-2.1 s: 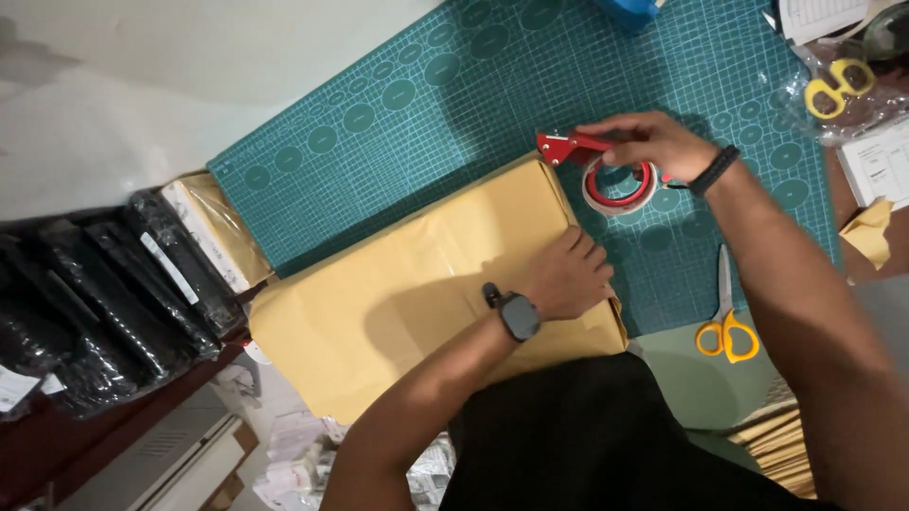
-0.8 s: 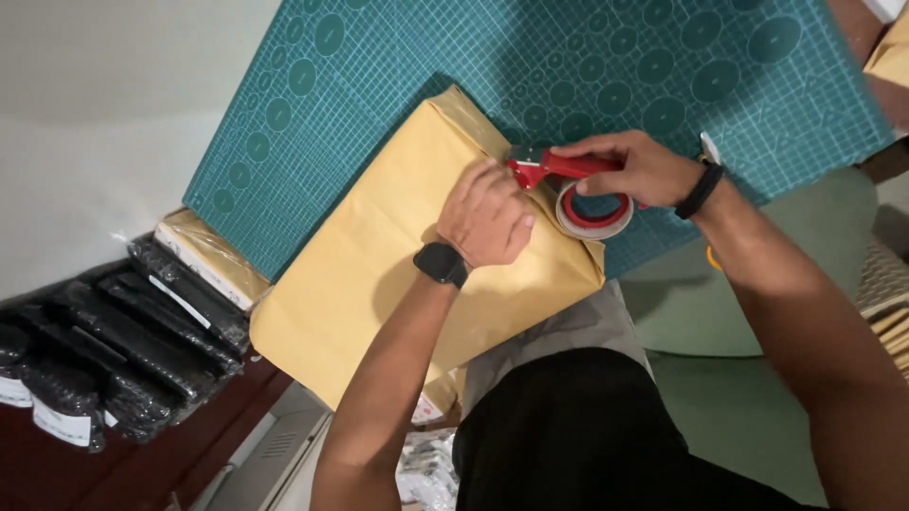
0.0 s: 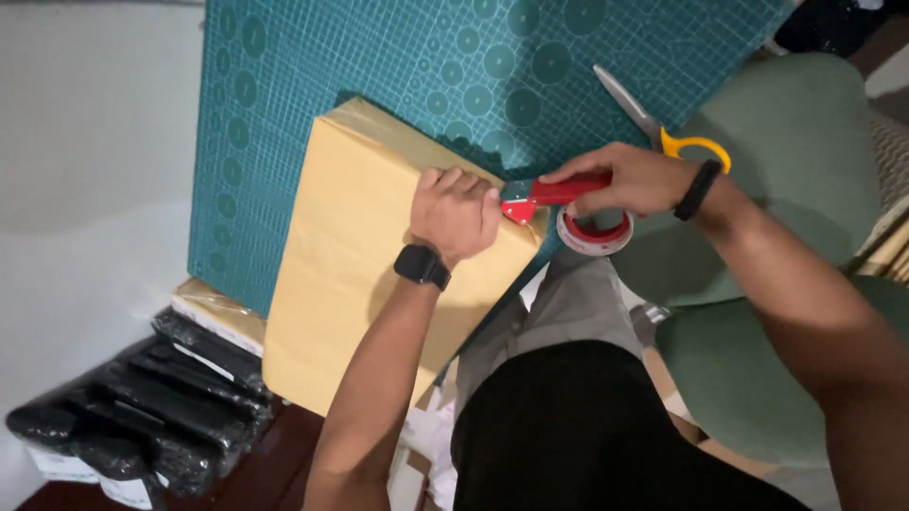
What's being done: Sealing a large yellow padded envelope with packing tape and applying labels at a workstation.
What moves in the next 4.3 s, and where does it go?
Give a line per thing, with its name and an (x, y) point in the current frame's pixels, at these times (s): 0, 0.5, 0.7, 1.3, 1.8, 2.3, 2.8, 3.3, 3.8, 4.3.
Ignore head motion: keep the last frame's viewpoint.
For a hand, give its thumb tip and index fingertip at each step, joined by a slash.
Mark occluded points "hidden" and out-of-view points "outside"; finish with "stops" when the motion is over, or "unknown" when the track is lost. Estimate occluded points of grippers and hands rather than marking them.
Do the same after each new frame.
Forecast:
red packing tape dispenser: (572, 210) (613, 277) (606, 306) (632, 311) (630, 291) (470, 176) (399, 49) (411, 84) (515, 159) (596, 230)
left hand: (496, 193)/(486, 198) (493, 193)/(485, 202) (493, 196)/(490, 200) (533, 307)/(523, 300) (550, 282)/(562, 271) (382, 132)/(389, 152) (317, 101)/(320, 117) (341, 138)/(337, 176) (357, 141)/(361, 139) (491, 164)/(473, 173)
right hand: (566, 218)/(542, 185) (617, 290)/(597, 251) (608, 322)/(592, 286) (619, 318)/(596, 291) (633, 326)/(637, 286) (495, 224)/(469, 155) (378, 45)/(368, 41) (398, 89)/(396, 70) (502, 160)/(499, 130) (590, 231)/(584, 196)

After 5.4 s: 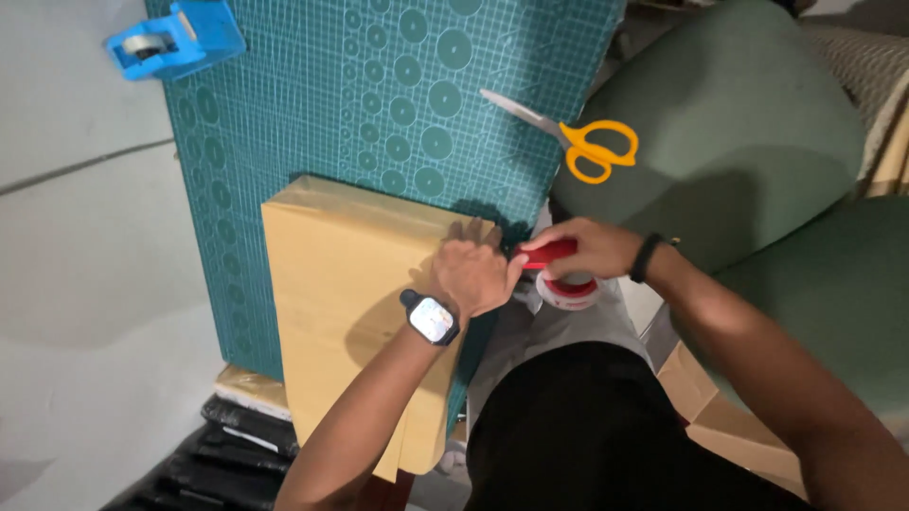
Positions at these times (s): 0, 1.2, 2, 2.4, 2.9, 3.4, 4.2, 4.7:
red packing tape dispenser: (560, 270) (497, 310) (465, 218) (388, 183) (375, 206) (538, 246) (605, 253) (513, 206)
left hand: (529, 258)/(500, 248) (437, 298)/(453, 274) (287, 176)/(292, 211) (278, 205)/(276, 217) (259, 201)/(267, 202) (225, 218)/(274, 193) (480, 330)/(471, 297) (304, 228)/(244, 217)
right hand: (541, 278)/(526, 249) (519, 350)/(496, 316) (468, 226)/(442, 182) (365, 177)/(352, 156) (355, 220)/(349, 195) (523, 251)/(499, 229) (600, 249)/(571, 219) (505, 222)/(497, 170)

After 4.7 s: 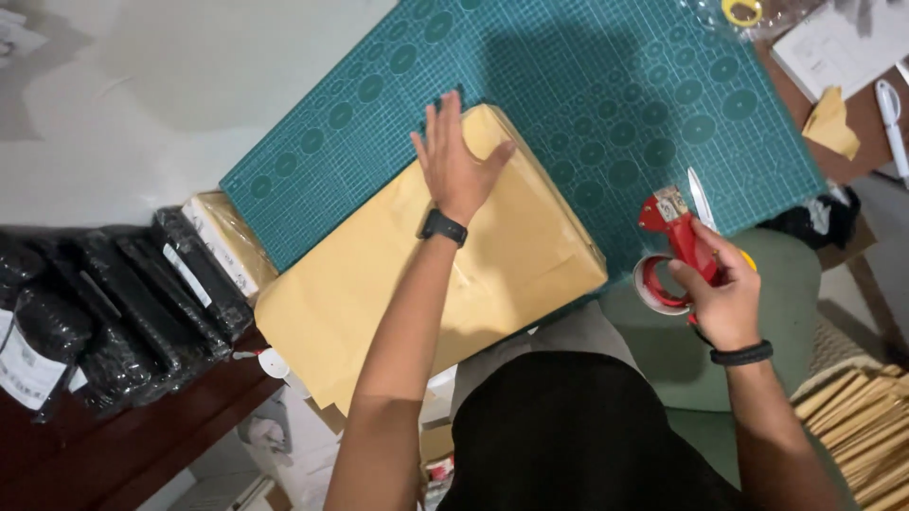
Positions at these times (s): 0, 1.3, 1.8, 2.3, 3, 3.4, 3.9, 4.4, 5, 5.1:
large yellow envelope package: (433, 263) (418, 270) (419, 275) (420, 273) (410, 273) (413, 280) (444, 275) (438, 275) (434, 286) (440, 285)
red packing tape dispenser: (675, 255) (608, 196) stops
left hand: (516, 145)/(453, 94) (551, 183)/(494, 112) (498, 113)/(492, 129) (488, 115)/(477, 122) (339, 268)/(328, 253) (259, 328)/(246, 320) (299, 258)/(318, 277) (373, 386)/(382, 386) (333, 304)/(335, 278) (336, 304)/(337, 280)
right hand: (673, 262)/(696, 224) (556, 261)/(557, 222) (579, 298)/(580, 261) (598, 312)/(594, 279) (509, 199)/(508, 162) (585, 277)/(582, 259) (606, 261)/(603, 257) (464, 102)/(473, 123) (457, 241)/(464, 209) (471, 235)/(476, 211)

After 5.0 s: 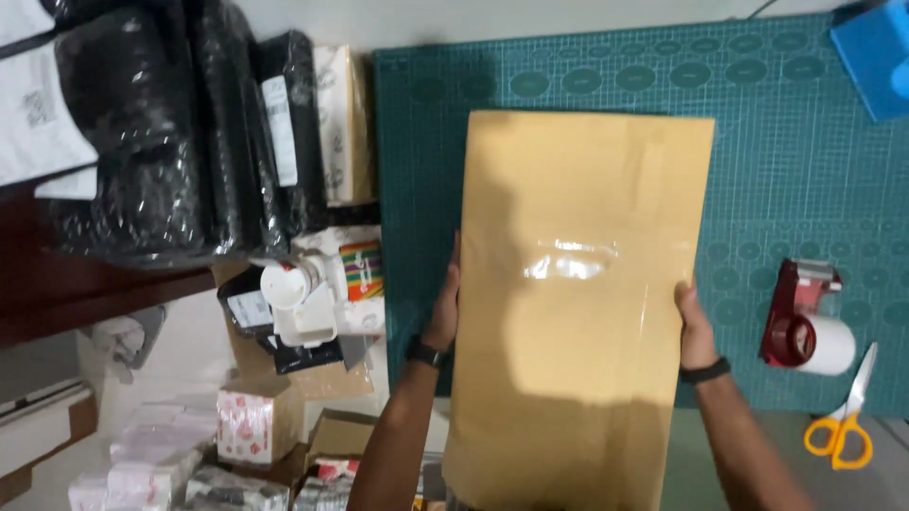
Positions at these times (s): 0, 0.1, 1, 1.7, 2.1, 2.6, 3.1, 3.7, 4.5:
large yellow envelope package: (575, 305) (576, 304) (576, 213) (574, 210) (572, 204) (581, 201) (580, 202) (597, 220) (599, 227)
left hand: (456, 263)/(459, 233) (455, 264)/(456, 236) (578, 275)/(602, 235) (598, 370)/(650, 334) (542, 367)/(573, 348) (542, 368)/(580, 350) (566, 336)/(616, 347) (575, 328)/(608, 322) (580, 337)/(614, 326)
right hand: (673, 282)/(680, 251) (682, 282)/(677, 258) (713, 310)/(706, 291) (625, 349)/(616, 352) (617, 373)/(596, 367) (631, 342)/(605, 337) (636, 341)/(607, 338) (651, 353)/(703, 378) (596, 350)/(643, 330)

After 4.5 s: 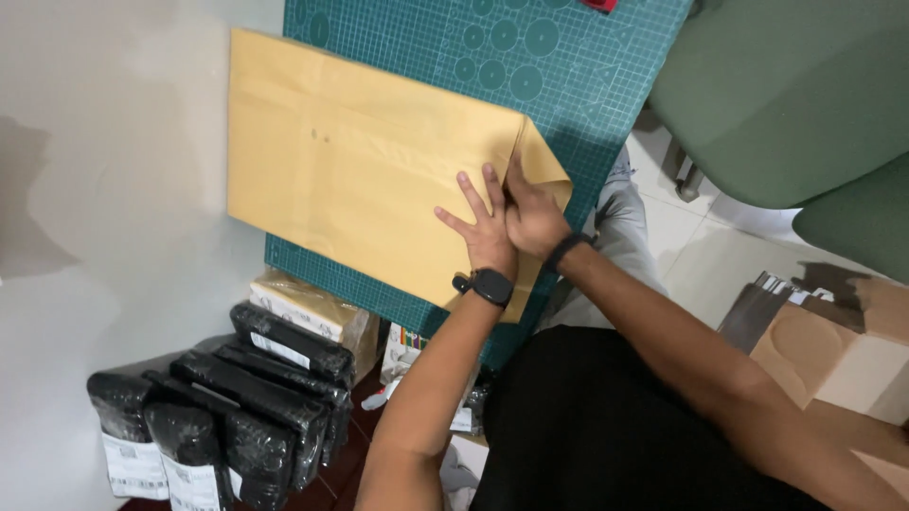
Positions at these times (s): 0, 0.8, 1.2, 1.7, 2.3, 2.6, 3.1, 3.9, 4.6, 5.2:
left hand: (507, 206)/(505, 172) (497, 204)/(519, 183) (512, 216)/(519, 184) (514, 218)/(511, 182) (515, 232)/(527, 196) (513, 238)/(536, 197) (505, 239)/(532, 197) (510, 237)/(529, 201) (514, 225)/(541, 192) (502, 208)/(557, 189)
right hand: (505, 205)/(506, 152) (557, 151)/(535, 141) (512, 205)/(508, 169) (528, 181)/(527, 151) (493, 336)/(493, 299) (502, 283)/(500, 293) (501, 242)/(513, 255) (500, 282)/(485, 276) (539, 255)/(534, 253) (509, 257)/(519, 259)

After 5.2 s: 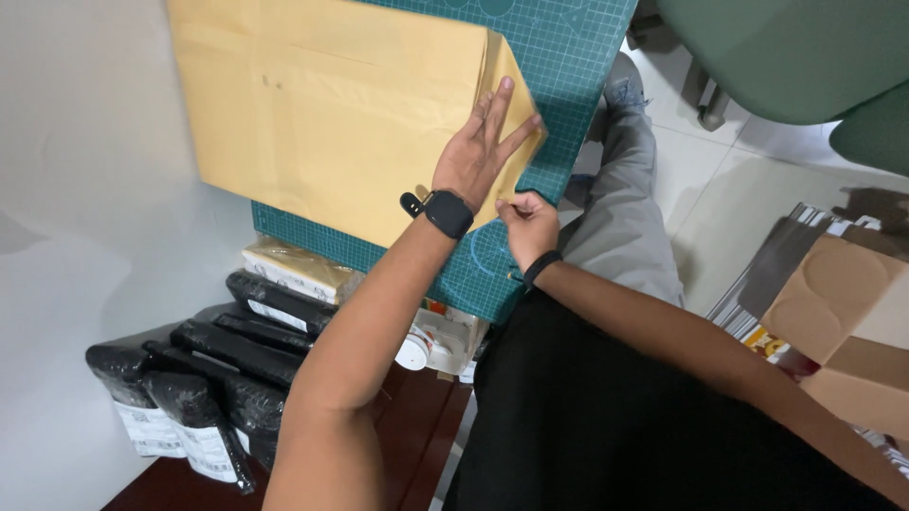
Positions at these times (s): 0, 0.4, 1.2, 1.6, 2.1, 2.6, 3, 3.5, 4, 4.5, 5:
large yellow envelope package: (344, 114) (338, 116) (329, 110) (329, 109) (318, 102) (307, 104) (305, 107) (304, 101) (305, 91) (303, 79) (312, 94)
left hand: (483, 144)/(542, 116) (477, 143)/(549, 122) (480, 140)/(499, 116) (475, 144)/(480, 122) (468, 161)/(478, 125) (459, 167)/(472, 130) (455, 165)/(467, 133) (461, 162)/(476, 115) (466, 161)/(478, 118) (460, 149)/(482, 104) (458, 154)/(473, 130)
right hand: (497, 200)/(509, 202) (477, 210)/(484, 221) (449, 230)/(450, 212) (449, 231)/(451, 210) (506, 162)/(489, 158) outside outside outside outside (549, 14)/outside outside

